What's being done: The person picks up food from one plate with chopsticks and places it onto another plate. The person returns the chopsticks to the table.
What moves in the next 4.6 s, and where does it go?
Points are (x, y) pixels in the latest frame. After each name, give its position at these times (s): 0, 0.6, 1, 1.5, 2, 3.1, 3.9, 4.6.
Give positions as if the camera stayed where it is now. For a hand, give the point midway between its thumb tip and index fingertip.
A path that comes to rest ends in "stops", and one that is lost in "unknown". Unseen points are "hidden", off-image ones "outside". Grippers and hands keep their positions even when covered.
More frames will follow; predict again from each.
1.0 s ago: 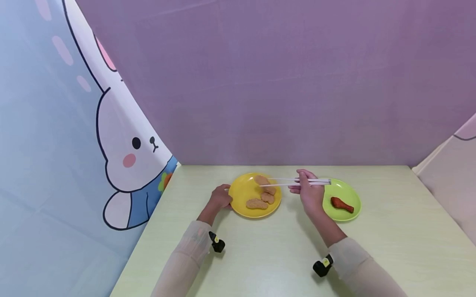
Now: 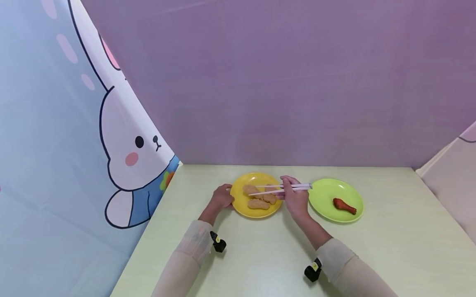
pair of white chopsticks: (281, 189) (285, 188) (293, 188) (303, 188) (314, 186) (349, 193) (363, 198) (377, 204)
right hand: (281, 178) (285, 177) (294, 177) (303, 176) (316, 175) (348, 180) (364, 186) (378, 191)

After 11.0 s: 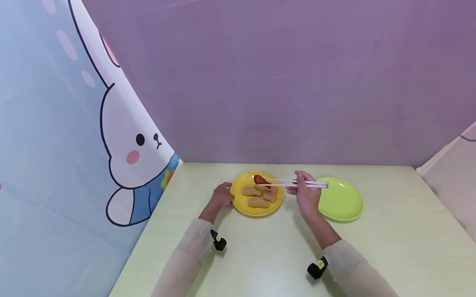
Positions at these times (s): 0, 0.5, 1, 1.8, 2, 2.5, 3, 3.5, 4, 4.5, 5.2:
pair of white chopsticks: (293, 183) (285, 183) (280, 183) (291, 183) (296, 183) (306, 186) (316, 191) (318, 200) (311, 217) (306, 228) (305, 237)
right hand: (295, 172) (287, 173) (282, 173) (293, 173) (297, 174) (305, 177) (311, 184) (309, 195) (302, 218) (300, 233) (302, 243)

